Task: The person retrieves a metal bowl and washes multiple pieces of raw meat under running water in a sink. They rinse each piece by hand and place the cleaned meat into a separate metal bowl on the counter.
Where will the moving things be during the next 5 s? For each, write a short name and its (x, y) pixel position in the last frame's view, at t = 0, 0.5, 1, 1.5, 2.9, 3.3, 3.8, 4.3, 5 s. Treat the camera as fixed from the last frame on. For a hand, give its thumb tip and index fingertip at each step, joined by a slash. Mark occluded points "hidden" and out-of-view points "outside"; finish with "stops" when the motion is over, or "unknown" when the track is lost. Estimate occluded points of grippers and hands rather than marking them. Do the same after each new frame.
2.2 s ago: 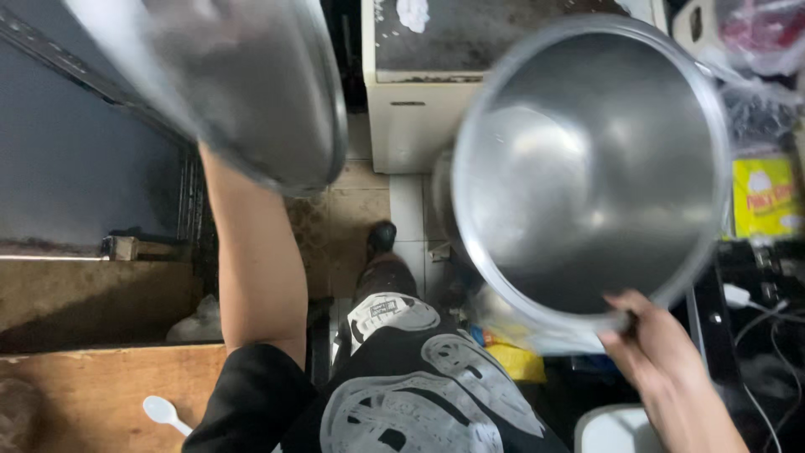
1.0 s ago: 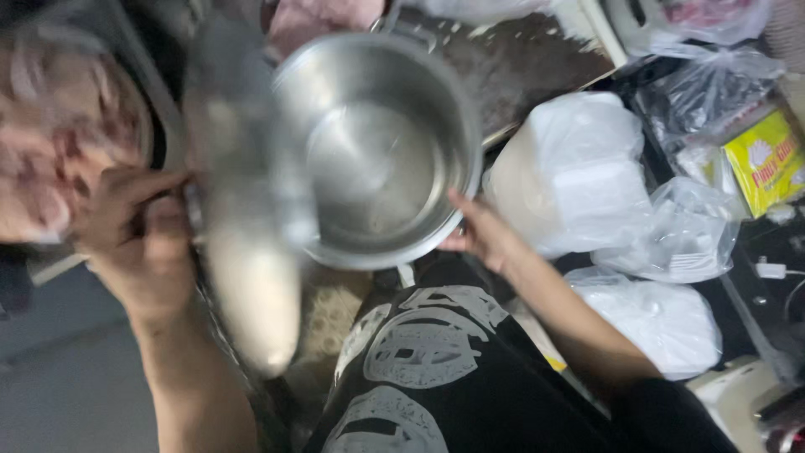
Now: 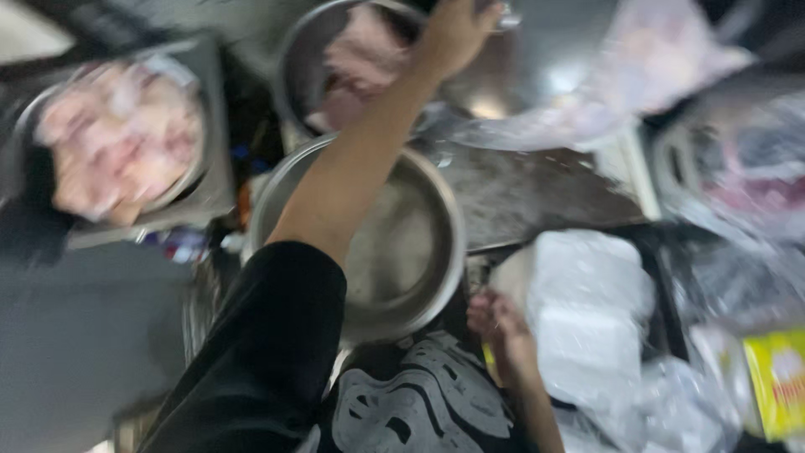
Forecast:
large steel pot: (362, 239) (385, 225) (296, 212) (176, 128) (90, 71) (89, 78) (107, 84) (210, 110) (223, 112)
domed metal lid: (528, 50) (475, 52) stops
metal tap handle: hidden hidden hidden hidden (57, 117) (54, 117) (37, 111) (15, 103) hidden
left hand: (492, 11)/outside (261, 217)/(257, 211) (190, 172)/(197, 173) (79, 81)/(69, 68) (94, 120)/(88, 119) (73, 111)/(81, 115) (21, 97)/(9, 81) (247, 158)/(253, 151) (248, 163)/(263, 155)
right hand: (503, 302)/(487, 292) (474, 226)/(473, 216) (438, 226)/(438, 221) (327, 104)/(340, 125) (231, 67)/(233, 60) (223, 71)/(223, 62) (241, 73)/(240, 71) (226, 91)/(223, 85) (298, 95)/(302, 88)

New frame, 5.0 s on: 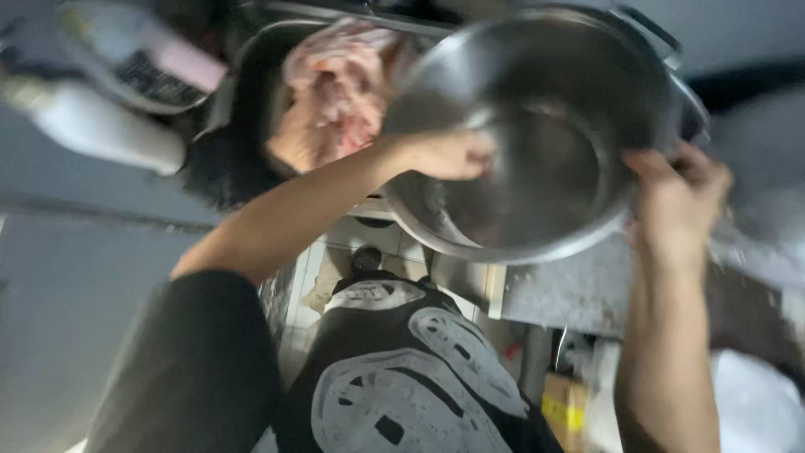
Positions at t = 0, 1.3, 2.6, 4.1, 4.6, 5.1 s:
large steel pot: (528, 136) (602, 194) (550, 199) (675, 324) (662, 308) (662, 308)
left hand: (467, 173)/(479, 168) (464, 206)/(467, 187) (447, 193)/(454, 173) (313, 64)/(292, 43) outside/(255, 0) (370, 73)/(349, 57)
right hand: (644, 161)/(648, 154) (691, 189)/(685, 181) (668, 199)/(666, 205) (732, 395)/(733, 373) unknown

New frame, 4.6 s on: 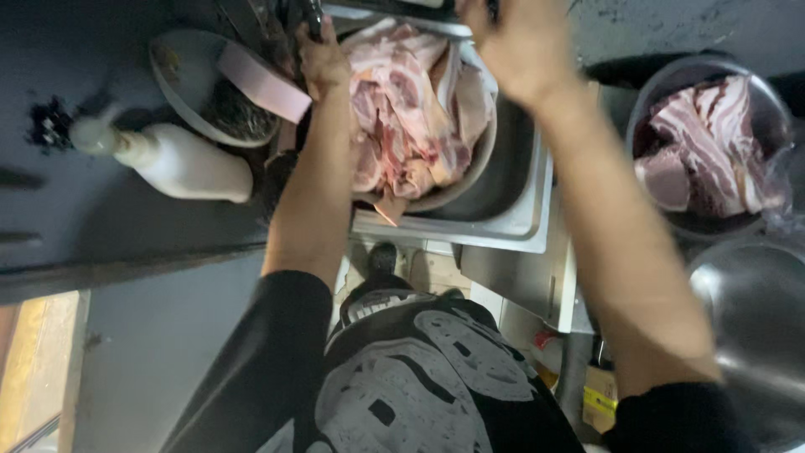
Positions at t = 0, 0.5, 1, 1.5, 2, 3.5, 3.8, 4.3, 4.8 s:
chrome faucet spray head: hidden (407, 48) (434, 32) stops
small raw pork piece: hidden hidden hidden (456, 88) (461, 91) (662, 264) hidden hidden hidden
thin raw pork strip: hidden hidden hidden hidden hidden (387, 67) (434, 88) (441, 90) (685, 132)
left hand: (326, 0)/(294, 4) (417, 78)/(395, 62) (445, 66)/(421, 37) (450, 63)/(451, 52) (459, 56)/(455, 48) (417, 90)/(413, 77) (421, 80)/(418, 63) (417, 90)/(406, 75) (475, 83)/(461, 61)

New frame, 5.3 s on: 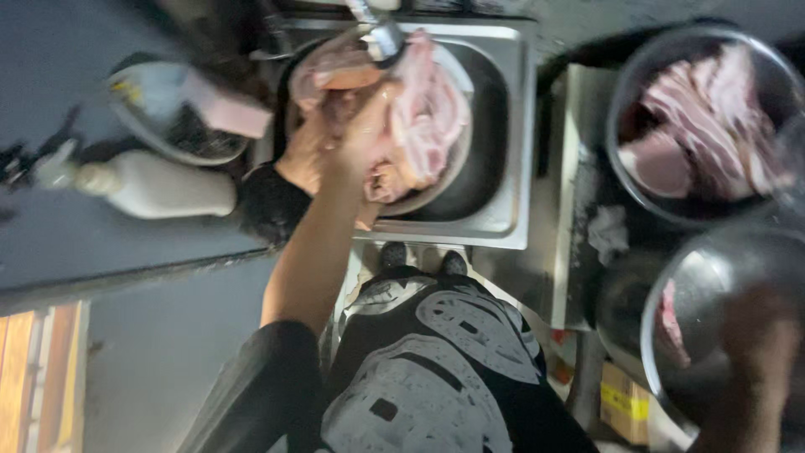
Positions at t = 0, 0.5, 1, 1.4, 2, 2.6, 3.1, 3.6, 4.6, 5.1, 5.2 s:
pale raw pork slice: (421, 101) (413, 63) (455, 69) (570, 68) (696, 307) stops
thick fatty pork slice: hidden hidden hidden (440, 112) (430, 124) (438, 110) (451, 125) (464, 140) (440, 102) (466, 73) (480, 70)
left hand: (404, 88)/(407, 78) (412, 111)/(387, 61) (440, 143)/(415, 97) (442, 136)/(434, 120) (440, 127)/(430, 109) (425, 67)/(418, 63) unknown
right hand: (725, 289)/(718, 280) (395, 85)/(400, 66) (441, 75)/(445, 52) (559, 72)/(574, 58) (757, 289)/(767, 283) (416, 110)/(423, 84) unknown

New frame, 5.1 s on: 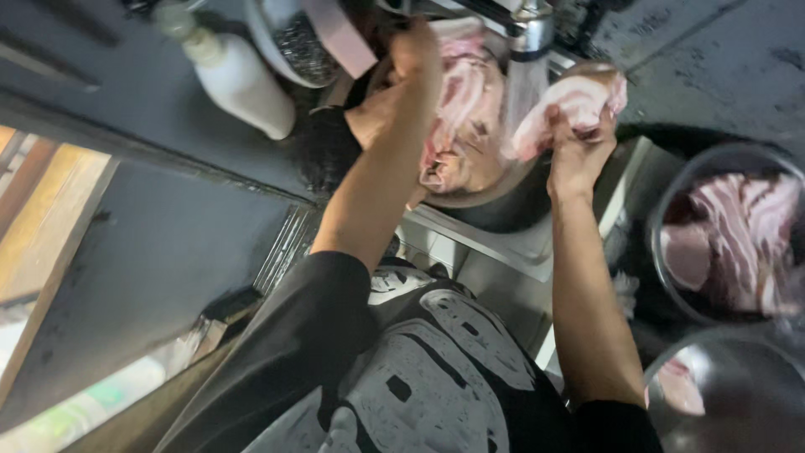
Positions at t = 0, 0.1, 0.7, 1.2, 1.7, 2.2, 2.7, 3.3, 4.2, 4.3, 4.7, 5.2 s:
thick fatty pork slice: (566, 108) (580, 112) (581, 138) (665, 402) (693, 378) stops
streaky pork belly slice: hidden hidden hidden (483, 104) (504, 141) (551, 146) (577, 165) (525, 113) (539, 117) (546, 118) (722, 321) (705, 424)
left hand: (431, 9)/outside (422, 2)/outside (467, 126)/(480, 73) (448, 102)/(463, 56) (508, 115)/(512, 79) outside (549, 117)/(534, 73) (508, 137)/(513, 94) (473, 48)/outside (482, 84)/(479, 46) (437, 126)/(447, 114) (445, 135)/(445, 80)
right hand: (551, 108)/(574, 95) (562, 109)/(586, 98) (624, 148)/(629, 144) (739, 416)/(737, 418) (502, 155)/(511, 130) (542, 155)/(547, 134) (564, 154)/(574, 146) (542, 107)/(526, 104) (505, 134)/(537, 105) (513, 130)/(543, 102) (722, 323)/(782, 317) (734, 377)/(744, 376)

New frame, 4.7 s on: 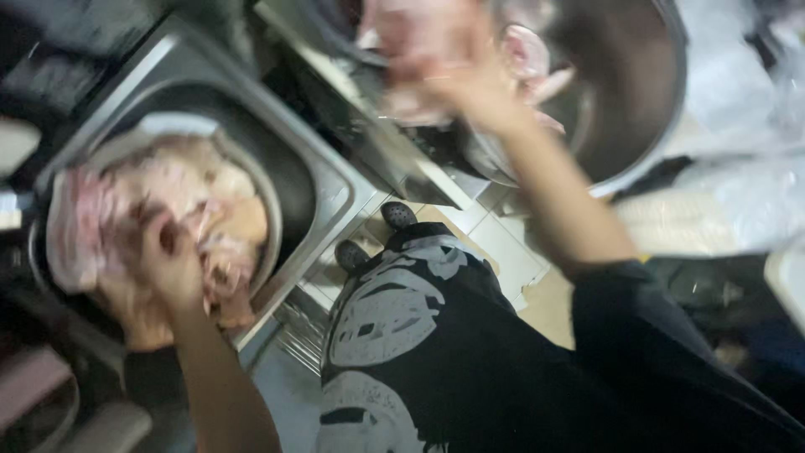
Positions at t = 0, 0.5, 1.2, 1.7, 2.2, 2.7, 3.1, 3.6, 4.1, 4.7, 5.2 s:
streaky pork belly slice: (421, 57) (529, 97) stops
pink raw pork chunk: hidden (164, 211) (111, 214) (130, 170) (158, 171) (160, 185) (138, 195) (141, 158) (348, 121) (556, 84) (556, 84)
fat-edged raw pork piece: hidden hidden hidden hidden hidden hidden hidden hidden (144, 169) (130, 168) (124, 148)
left hand: (181, 227)/(169, 214) (193, 222)/(125, 209) (111, 200)/(64, 187) outside (145, 115)/(162, 116) (128, 122)/(100, 128) outside (196, 171)/(127, 153) (161, 171)/(129, 151) (31, 179)/(21, 180) outside
right hand: (418, 66)/outside (509, 30)/(511, 19) (229, 208)/(183, 165) (205, 157)/(181, 131) (184, 149)/(168, 120) (167, 147)/(150, 127) (194, 172)/(159, 125) (213, 104)/(199, 67) (585, 69)/(579, 58) (134, 172)/(120, 156) (141, 134)/(95, 125)

